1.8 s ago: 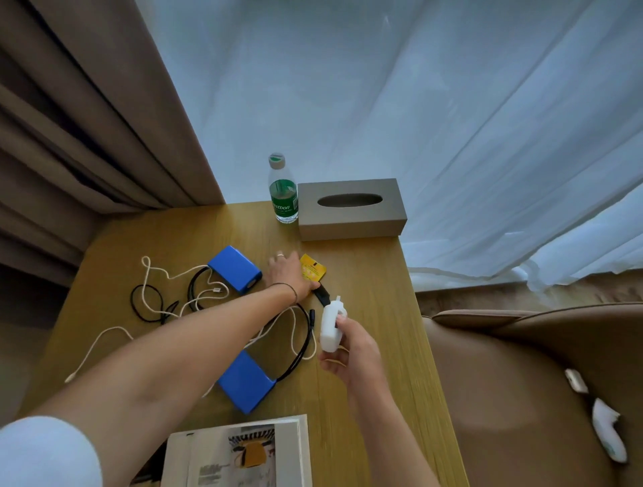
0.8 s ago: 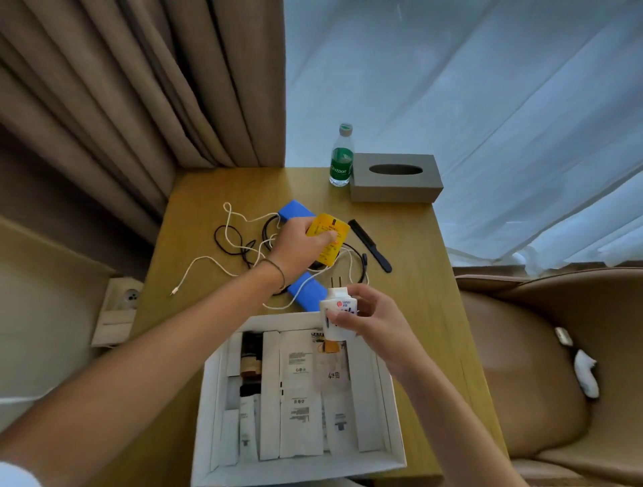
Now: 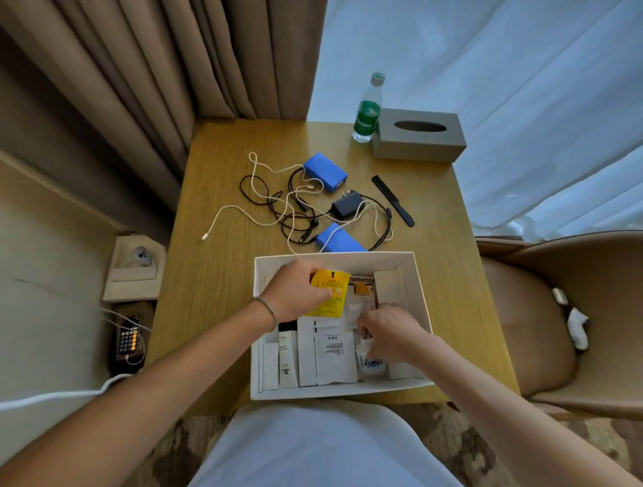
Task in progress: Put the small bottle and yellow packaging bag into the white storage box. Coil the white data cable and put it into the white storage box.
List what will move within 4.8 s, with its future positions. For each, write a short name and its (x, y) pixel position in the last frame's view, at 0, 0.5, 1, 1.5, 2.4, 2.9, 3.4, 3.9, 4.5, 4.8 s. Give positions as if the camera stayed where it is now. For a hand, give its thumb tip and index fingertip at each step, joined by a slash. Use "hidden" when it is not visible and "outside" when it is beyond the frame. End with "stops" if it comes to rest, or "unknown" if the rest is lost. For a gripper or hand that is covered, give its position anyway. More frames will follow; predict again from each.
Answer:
yellow packet: (330, 292) (342, 354) (345, 360) (342, 346) stops
white data cable: (284, 204) (284, 204) (284, 204) (284, 204) (289, 204) (299, 206) (272, 154) (238, 153) (272, 205) (211, 162)
left hand: (332, 290)/(328, 291) (347, 344)/(345, 338) (349, 335)/(341, 324) (345, 226)/(347, 232) (360, 203)/(353, 210) (338, 158)/(325, 179) (247, 57)/(274, 80) (182, 43)/(214, 62) (287, 210)/(262, 215) (197, 109)/(221, 154)
right hand: (367, 351)/(362, 334) (372, 328)/(370, 316) (364, 306)/(361, 301) (386, 233)/(379, 234) (402, 215)/(394, 213) (344, 170)/(339, 168) (291, 140)/(280, 159) (237, 165)/(228, 199) (260, 191)/(276, 212) (270, 145)/(262, 175)

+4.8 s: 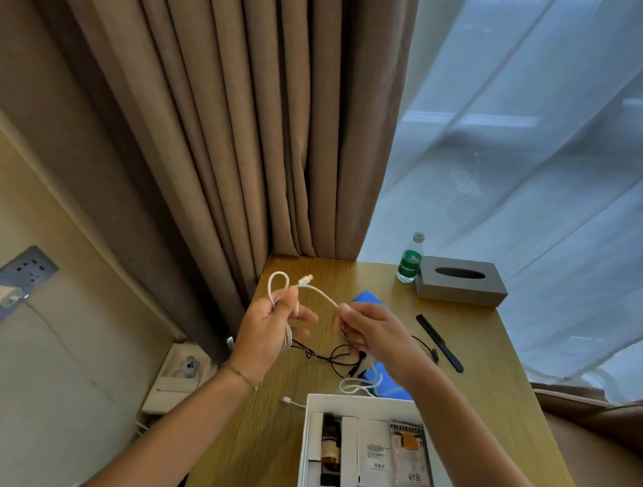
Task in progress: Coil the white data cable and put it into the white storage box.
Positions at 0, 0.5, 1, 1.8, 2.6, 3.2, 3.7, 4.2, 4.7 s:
white data cable: (285, 306) (277, 282) (285, 295) (327, 337) (333, 375) (279, 323) (324, 341) (316, 363) (375, 439)
left hand: (294, 284)/(303, 314) (276, 274)/(294, 289) (286, 279)/(314, 299) (348, 338)/(335, 371) (365, 387)/(329, 395) (286, 292)/(304, 319) (343, 338)/(347, 371) (329, 334)/(332, 367) (402, 445)/(389, 457)
right hand: (340, 308)/(332, 331) (295, 362)/(301, 390) (326, 309)/(326, 330) (334, 305)/(346, 324) (343, 326)/(360, 348) (283, 419)/(292, 454) (358, 327)/(358, 353) (340, 406)/(342, 428) (394, 424)/(388, 442)

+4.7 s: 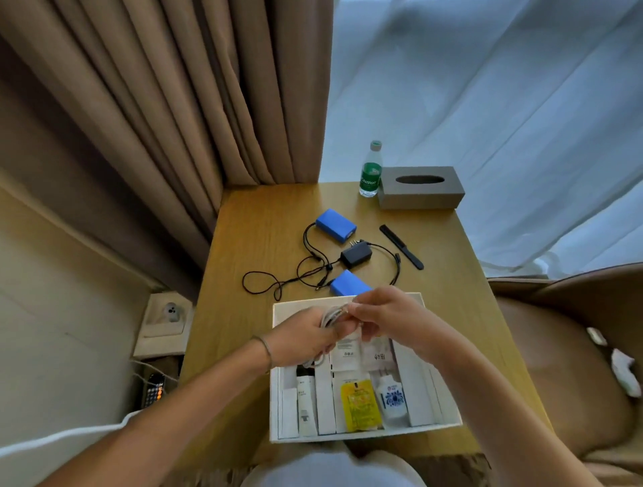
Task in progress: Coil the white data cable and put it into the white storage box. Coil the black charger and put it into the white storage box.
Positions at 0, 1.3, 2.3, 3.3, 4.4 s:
white data cable: (332, 321) (361, 340) (351, 346) stops
black charger with cord: (356, 254) (356, 254) (356, 254) (359, 252) (289, 121)
left hand: (356, 322)/(346, 335) (362, 342)/(347, 318) (359, 313)/(369, 297) (359, 264)/(346, 250) (287, 128)/(326, 163)
right hand: (347, 306)/(343, 322) (398, 362)/(387, 370) (382, 304)/(370, 308) (406, 254)/(396, 252) (319, 204)/(310, 191)

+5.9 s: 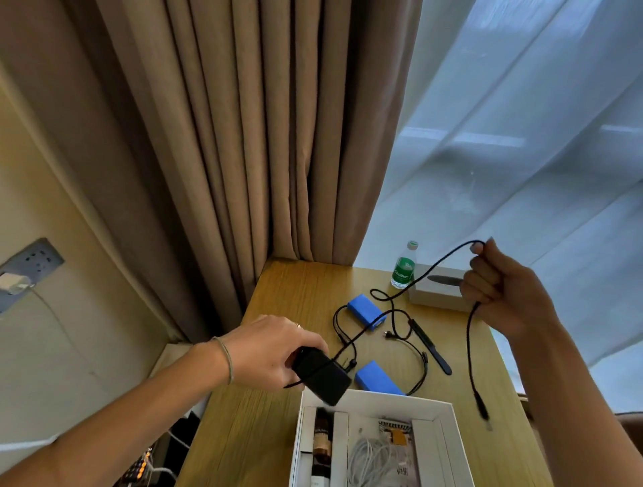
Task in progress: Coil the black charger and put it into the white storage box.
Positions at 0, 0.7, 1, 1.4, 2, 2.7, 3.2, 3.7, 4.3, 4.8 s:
black charger with cord: (321, 376) (322, 282) (304, 262) (274, 281) (328, 297) (333, 349) (292, 295) (338, 336) (326, 378) (346, 421)
left hand: (306, 374)/(333, 348) (309, 302)/(319, 268) (294, 283)/(300, 264) (277, 299)/(266, 272) (319, 317)/(327, 286) (317, 363)/(331, 330) (289, 312)/(288, 282) (322, 352)/(332, 313) (306, 377)/(328, 348) (315, 412)/(349, 385)
right hand: (480, 242)/(471, 253) (336, 318)/(320, 265) (302, 296)/(292, 313) (308, 318)/(309, 346) (330, 313)/(325, 330) (331, 284)/(334, 304) (310, 335)/(314, 360) (343, 319)/(344, 336) (333, 349)/(329, 349) (344, 387)/(338, 391)

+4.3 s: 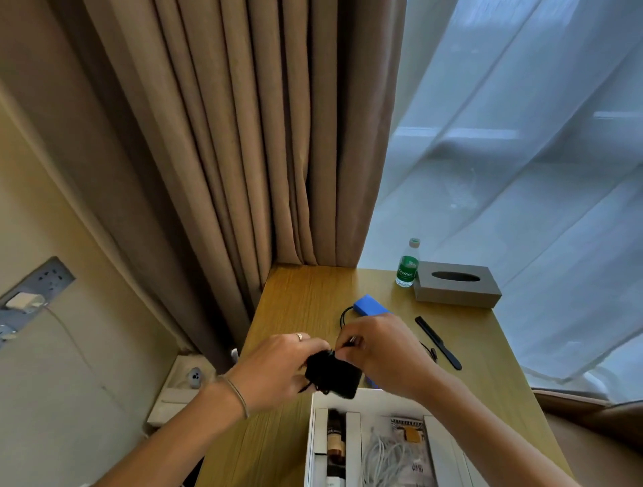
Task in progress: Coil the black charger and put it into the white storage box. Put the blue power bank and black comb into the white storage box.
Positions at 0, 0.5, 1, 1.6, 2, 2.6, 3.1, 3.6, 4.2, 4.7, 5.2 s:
black charger with cord: (334, 374) (356, 415) (399, 463) outside outside outside stops
blue power bank: (388, 378) (388, 378) (388, 378) (388, 378) (388, 378) (388, 378) (388, 378) (398, 393) (416, 325) (408, 389) (392, 462)
left hand: (315, 376)/(335, 346) (326, 409)/(358, 381) (323, 407)/(333, 381) (313, 416)/(325, 398) (314, 414)/(329, 400) (360, 372)/(375, 365) (376, 373)/(398, 362) (382, 386)/(400, 378) (426, 349)/(421, 313) (370, 334)/(381, 344) (367, 380)/(368, 398)
right hand: (339, 347)/(336, 347) (353, 383)/(347, 388) (392, 432)/(388, 434) outside outside (424, 372)/(412, 373) (433, 357)/(423, 356) (442, 366)/(432, 364) (439, 355)/(429, 348) (429, 381)/(414, 373) (411, 446)/(405, 435)

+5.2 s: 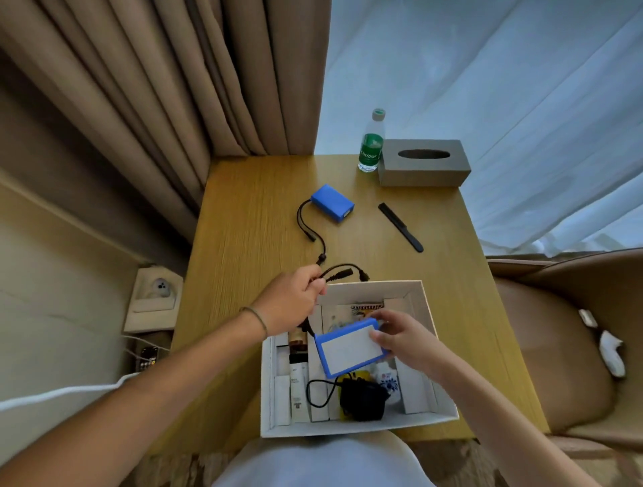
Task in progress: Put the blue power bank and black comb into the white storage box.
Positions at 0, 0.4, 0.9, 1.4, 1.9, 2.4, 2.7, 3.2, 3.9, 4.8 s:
blue power bank: (333, 202) (333, 202) (333, 202) (333, 202) (333, 202) (333, 202) (329, 199) (326, 203) (318, 184) (276, 300)
left hand: (320, 278)/(322, 295) (331, 312)/(329, 328) (334, 315)/(333, 327) (339, 311)/(346, 311) (357, 311)/(359, 315) (308, 248)/(313, 235) (292, 245)/(296, 236) (282, 226)/(288, 218) (307, 169)/(300, 179) (274, 276)/(282, 269)
right hand: (369, 330)/(364, 321) (367, 347)/(364, 340) (369, 357)/(366, 347) (390, 337)/(388, 319) (392, 300)/(378, 296) (353, 206)/(348, 199) (330, 214)/(344, 193) (329, 216)/(341, 199) (339, 201)/(337, 158) (344, 338)/(356, 349)

